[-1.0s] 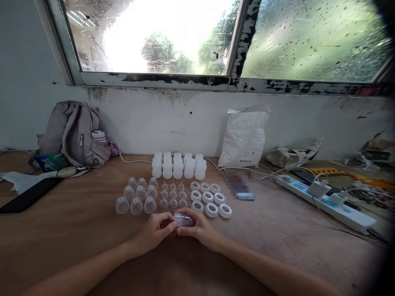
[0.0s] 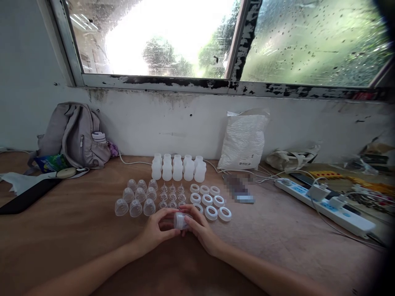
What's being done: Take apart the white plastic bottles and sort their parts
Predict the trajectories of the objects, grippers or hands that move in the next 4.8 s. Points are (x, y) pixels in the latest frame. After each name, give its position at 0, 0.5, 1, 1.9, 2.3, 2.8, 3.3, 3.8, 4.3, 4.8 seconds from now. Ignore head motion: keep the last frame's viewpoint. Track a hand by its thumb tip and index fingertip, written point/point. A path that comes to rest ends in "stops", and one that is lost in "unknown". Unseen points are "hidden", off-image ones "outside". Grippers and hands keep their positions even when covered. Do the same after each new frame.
clear dome bottle cap: (184, 220) (183, 221) (184, 223) (185, 224) (185, 221) (184, 222) (183, 222) (192, 213) (189, 215) (181, 224)
white screw collar ring: (177, 220) (176, 221) (176, 223) (178, 225) (177, 221) (176, 222) (176, 221) (170, 222) (174, 229) (173, 228)
left hand: (179, 231)/(179, 213) (177, 230)/(177, 215) (178, 233)/(178, 218) (177, 226)/(181, 232) (177, 228)/(176, 218) (178, 233)/(178, 215) (177, 232)/(176, 214) (169, 231)/(173, 217) (170, 224)/(172, 211) (172, 234)/(176, 216)
right hand: (186, 218)/(181, 211) (184, 220)/(180, 214) (184, 223)/(180, 214) (181, 225)/(175, 215) (181, 227)/(176, 210) (182, 220)/(175, 213) (183, 220)/(177, 212) (190, 212)/(190, 206) (187, 223)/(187, 207) (184, 235)/(187, 213)

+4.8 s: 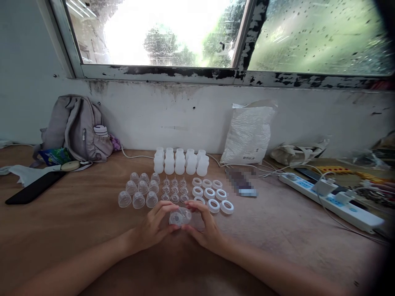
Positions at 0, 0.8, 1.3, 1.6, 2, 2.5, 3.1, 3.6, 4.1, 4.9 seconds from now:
clear dome bottle cap: (184, 216) (119, 167) (125, 178) stops
white screw collar ring: (175, 220) (176, 221) (175, 221) (175, 221) (172, 222) (172, 226) (172, 228) (173, 226) (174, 223) (173, 222)
clear silicone nipple: (176, 218) (176, 218) (176, 219) (175, 218) (178, 221) (178, 225) (178, 227) (178, 225) (178, 223) (178, 222)
left hand: (175, 225)/(179, 209) (122, 171)/(117, 164) (124, 183)/(123, 172) (120, 176)/(120, 169) (172, 240)/(175, 213) (173, 238)/(175, 218) (173, 239)/(176, 221) (174, 236)/(176, 219) (175, 235)/(176, 216) (175, 233)/(175, 215)
right hand: (186, 226)/(189, 205) (189, 216)/(186, 208) (183, 224)/(180, 215) (183, 224)/(176, 211) (181, 226)/(183, 225) (181, 227)/(178, 225) (180, 226)/(176, 229) (178, 227)/(176, 227) (178, 225)/(178, 223) (180, 225)/(179, 219)

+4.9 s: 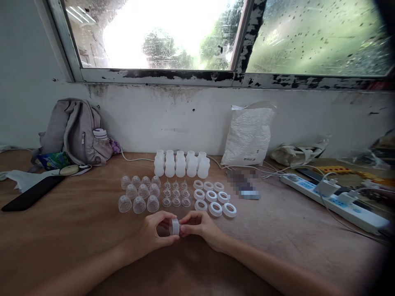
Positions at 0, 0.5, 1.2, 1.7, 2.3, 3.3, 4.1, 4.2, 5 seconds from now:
white screw collar ring: (175, 227) (175, 226) (175, 223) (166, 229) (168, 223) (200, 218) stops
clear silicone nipple: (180, 227) (180, 226) (172, 223) (166, 227) (164, 237) (165, 212) stops
left hand: (178, 238)/(177, 219) (177, 239)/(177, 218) (176, 238)/(176, 212) (171, 252)/(176, 212) (163, 246)/(170, 217) (165, 214)/(165, 208) (167, 215)/(165, 209) (167, 216)/(165, 210) (164, 215)/(164, 207)
right hand: (182, 230)/(181, 224) (181, 228)/(179, 225) (182, 225)/(182, 222) (181, 241)/(175, 221) (170, 237)/(169, 219) (206, 224)/(202, 224) (208, 225)/(205, 224) stops

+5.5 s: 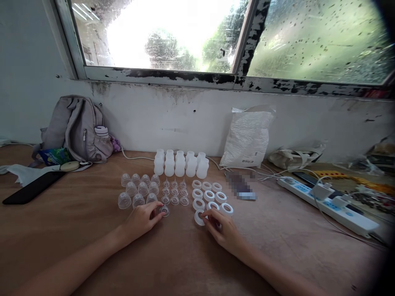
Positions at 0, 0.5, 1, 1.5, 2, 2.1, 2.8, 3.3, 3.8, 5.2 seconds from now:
white screw collar ring: (200, 218) (201, 217) (201, 217) (201, 217) (201, 217) (201, 217) (201, 217) (201, 217) (201, 217) (191, 225)
clear silicone nipple: (165, 211) (165, 211) (165, 211) (165, 211) (165, 211) (165, 211) (165, 211) (165, 211) (165, 211) (173, 225)
clear dome bottle cap: (125, 201) (125, 200) (118, 189) stops
left hand: (164, 214)/(164, 208) (129, 197)/(127, 184) (121, 188)/(118, 179) (129, 193)/(132, 186) (148, 204)/(152, 197) (155, 207)/(159, 202) (165, 201)/(166, 196) (159, 160)/(159, 158) (158, 180)/(161, 178) (177, 229)/(177, 226)
right hand: (206, 219)/(203, 220) (206, 218)/(203, 219) (206, 217)/(203, 218) (206, 217)/(204, 218) (207, 218)/(204, 219) (207, 218)/(204, 219) (207, 208)/(204, 209) (198, 189)/(194, 190) (210, 201)/(207, 202) (193, 237)/(194, 220)

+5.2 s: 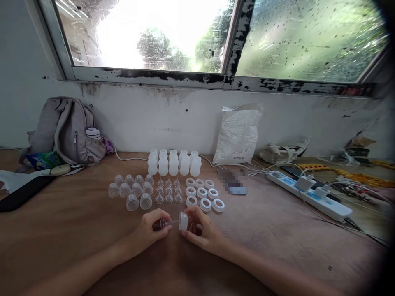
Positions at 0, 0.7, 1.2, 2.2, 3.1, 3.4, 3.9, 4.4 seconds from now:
white screw collar ring: (183, 221) (179, 221) (177, 217) (176, 220) (176, 223) (174, 224) (176, 227) (175, 227)
clear silicone nipple: (167, 223) (172, 221) (180, 218) (172, 221) (180, 222) (180, 223) (182, 227) (181, 227)
left hand: (170, 226)/(170, 224) (174, 227)/(181, 218) (173, 221)/(174, 205) (178, 232)/(178, 211) (174, 230)/(179, 214) (174, 231)/(178, 216) (178, 238)/(181, 219) (177, 239)/(177, 221)
right hand: (185, 233)/(186, 216) (183, 232)/(181, 215) (182, 228)/(179, 211) (183, 222)/(178, 220) (187, 226)/(182, 223) (187, 227)/(184, 225) (185, 230)/(182, 233) (186, 230)/(185, 235)

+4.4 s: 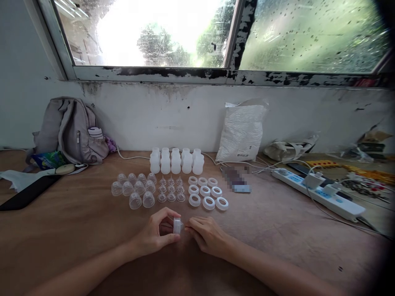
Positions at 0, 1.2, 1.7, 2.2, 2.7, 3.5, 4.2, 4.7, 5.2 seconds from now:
white screw collar ring: (177, 226) (180, 225) (181, 219) (181, 220) (177, 216) (178, 216) (178, 216) (175, 220) (176, 222)
clear silicone nipple: (183, 226) (180, 224) (181, 218) (181, 219) (177, 215) (178, 215) (178, 215) (175, 219) (176, 221)
left hand: (179, 238)/(179, 220) (176, 223)/(179, 219) (180, 216)/(180, 214) (179, 216)/(180, 218) (179, 217)/(176, 211) (177, 215)/(178, 210) (176, 214)/(179, 210) (180, 216)/(176, 214) (182, 221)/(177, 215)
right hand: (188, 229)/(188, 234) (182, 223)/(178, 219) (185, 217)/(179, 215) (183, 216)/(179, 216) (182, 216)/(178, 210) (183, 215)/(176, 208) (183, 219)/(177, 208) (182, 222)/(175, 211) (182, 221)/(176, 211)

